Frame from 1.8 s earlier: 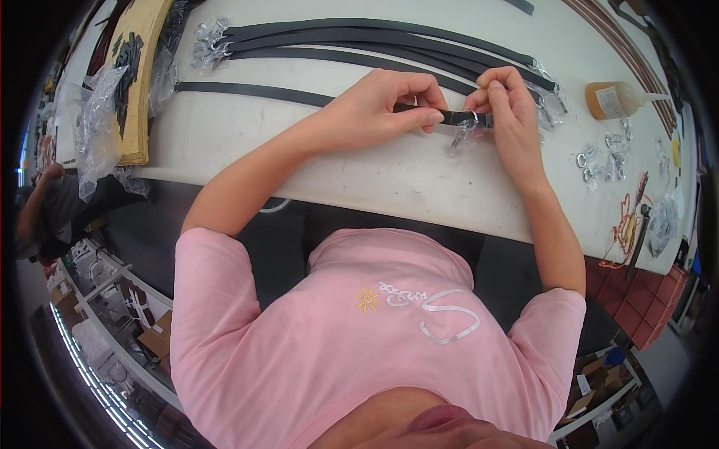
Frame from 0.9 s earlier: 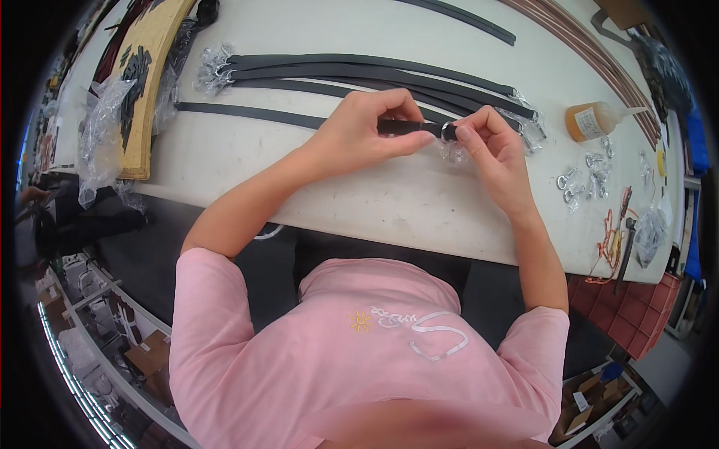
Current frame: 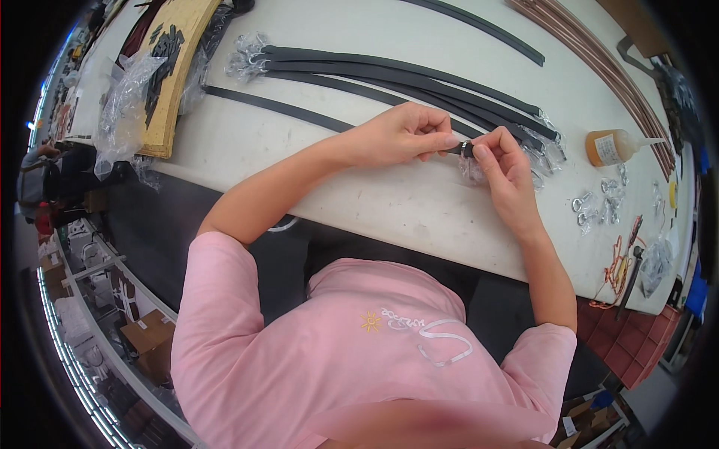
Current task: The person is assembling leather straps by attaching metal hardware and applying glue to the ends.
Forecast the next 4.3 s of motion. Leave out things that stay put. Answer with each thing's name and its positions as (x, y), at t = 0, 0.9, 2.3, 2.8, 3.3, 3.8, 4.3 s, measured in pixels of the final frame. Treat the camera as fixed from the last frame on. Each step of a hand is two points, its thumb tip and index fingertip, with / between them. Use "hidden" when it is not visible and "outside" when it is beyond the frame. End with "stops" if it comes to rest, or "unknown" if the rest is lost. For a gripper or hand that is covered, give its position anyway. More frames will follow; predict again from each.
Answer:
black leather strap with metal clasp: (335, 125) (337, 128) (327, 114) (338, 124) (341, 106) (359, 120) (346, 119)
left hand: (456, 143)/(437, 151) (447, 155)/(438, 155) (437, 94)/(430, 109) (446, 134)/(437, 137) (451, 138)/(446, 131) (461, 149)/(458, 136) (463, 151)/(462, 147)
right hand: (476, 147)/(478, 155) (476, 145)/(479, 152) (482, 148)/(483, 150) (479, 148)/(479, 149) (504, 143)/(500, 141) stops

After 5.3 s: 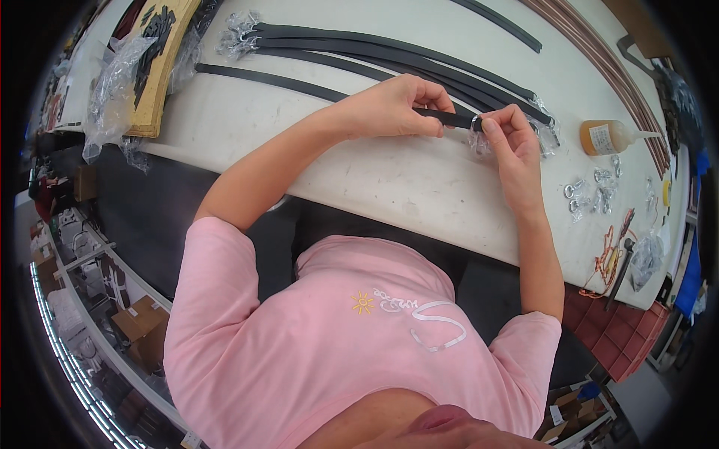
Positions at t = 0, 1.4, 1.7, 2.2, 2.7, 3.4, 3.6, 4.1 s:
black leather strap with metal clasp: (335, 97) (330, 110) (323, 100) (326, 96) (321, 111) (322, 105) (319, 120) (322, 97)
left hand: (447, 132)/(444, 127) (414, 172)/(419, 167) (417, 163)/(419, 162) (420, 162)/(423, 161) (415, 156)/(416, 159) (417, 160)/(419, 159) (414, 162)/(414, 158) (414, 142)/(425, 120)
right hand: (487, 119)/(487, 125) (430, 165)/(445, 171) (428, 163)/(442, 169) (436, 152)/(437, 161) (426, 163)/(439, 169) (428, 163)/(440, 167) (425, 167)/(437, 170) (446, 153)/(444, 154)

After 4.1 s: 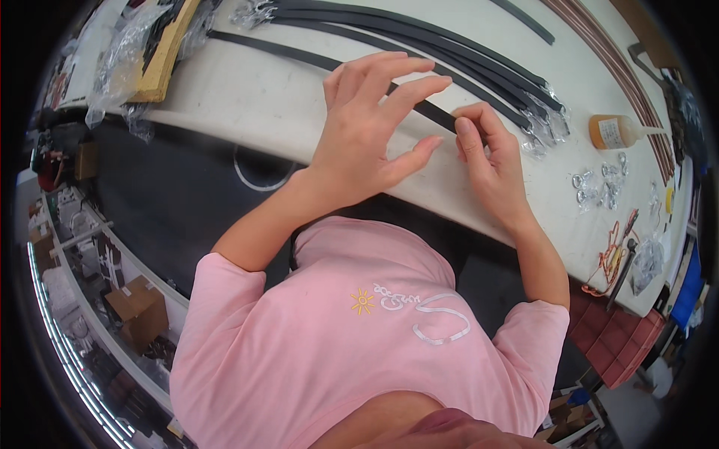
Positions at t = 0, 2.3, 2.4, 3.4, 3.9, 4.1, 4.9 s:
black leather strap with metal clasp: (331, 64) (343, 66) (346, 66) (354, 68) stops
amber glue bottle with nozzle: (613, 131) (556, 109) (557, 108) (591, 101) (595, 119) (592, 129) (584, 123)
left hand: (425, 109)/(437, 86) (428, 118)/(438, 103) stops
right hand: (456, 126)/(454, 127) (589, 103)/(575, 87) (593, 103)/(580, 88) (611, 116)/(576, 89) (631, 127)/(613, 109) (628, 136)/(621, 115) (624, 135)/(618, 111)

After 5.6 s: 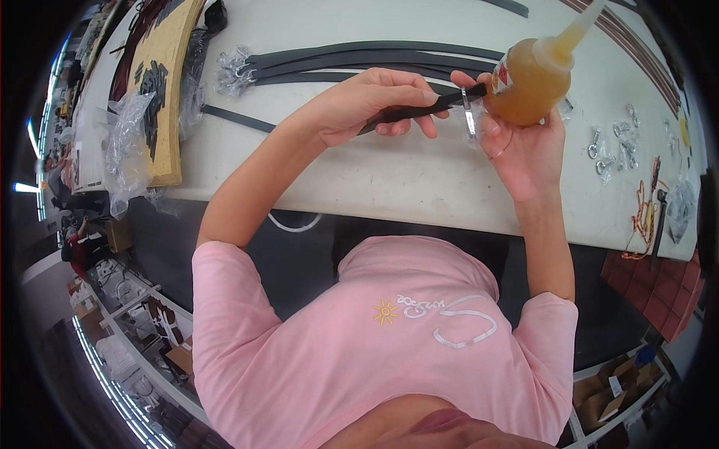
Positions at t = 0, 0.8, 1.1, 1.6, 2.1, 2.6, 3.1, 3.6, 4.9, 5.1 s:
black leather strap with metal clasp: (366, 128) (359, 151) (360, 152) (361, 153) (362, 153) (362, 155) (361, 155) (359, 155) (287, 145) (334, 123)
amber glue bottle with nozzle: (530, 81) (531, 88) (532, 90) (535, 91) (535, 89) (535, 89) (534, 90) (533, 89) (564, 90) (604, 115)
left hand: (434, 94)/(435, 112) (439, 110)/(442, 130) (440, 112)/(444, 131) (444, 112)/(446, 129) (444, 112)/(442, 125) (443, 111)/(441, 124) (441, 112)/(441, 126) (443, 112)/(442, 126) (442, 131)/(441, 131) (430, 146)/(439, 134)
right hand: (541, 82)/(492, 78) (531, 95)/(484, 86) (540, 92)/(490, 89) (539, 94)/(490, 87) (542, 92)/(495, 85) (544, 91)/(494, 84) (543, 92)/(495, 82) (541, 91)/(493, 80) (583, 95)/(531, 77) (644, 122)/(612, 88)

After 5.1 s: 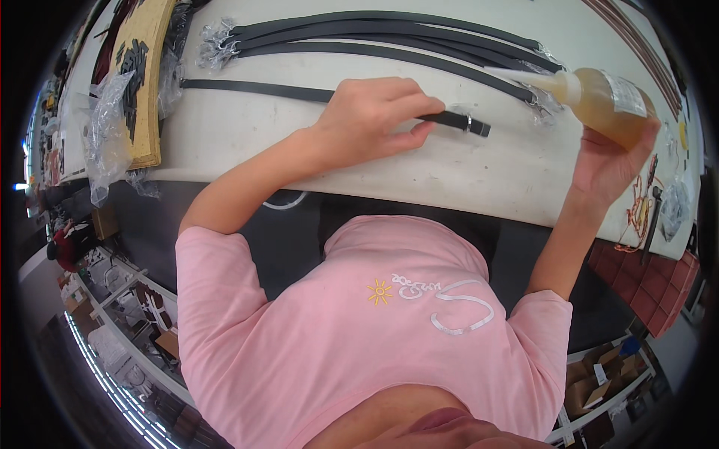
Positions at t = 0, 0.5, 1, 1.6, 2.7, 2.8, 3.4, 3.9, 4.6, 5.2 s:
amber glue bottle with nozzle: (609, 106) (570, 111) (582, 128) (564, 128) (559, 122) (560, 122) (564, 124) (562, 125) stops
right hand: (650, 119)/(618, 80) (618, 113)/(602, 85) (628, 133)/(611, 105) (607, 127)/(591, 102) (606, 122)/(587, 94) unknown

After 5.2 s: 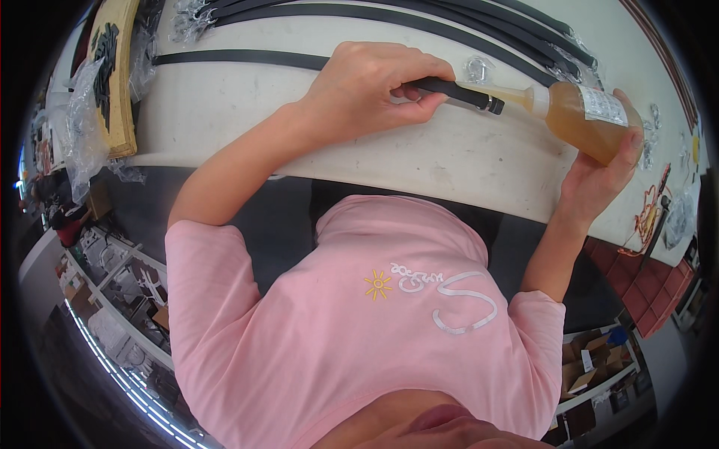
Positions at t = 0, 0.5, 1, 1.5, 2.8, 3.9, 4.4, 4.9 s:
amber glue bottle with nozzle: (588, 119) (590, 119) (586, 120) (584, 121) (587, 116) (603, 124) (589, 119) (584, 120)

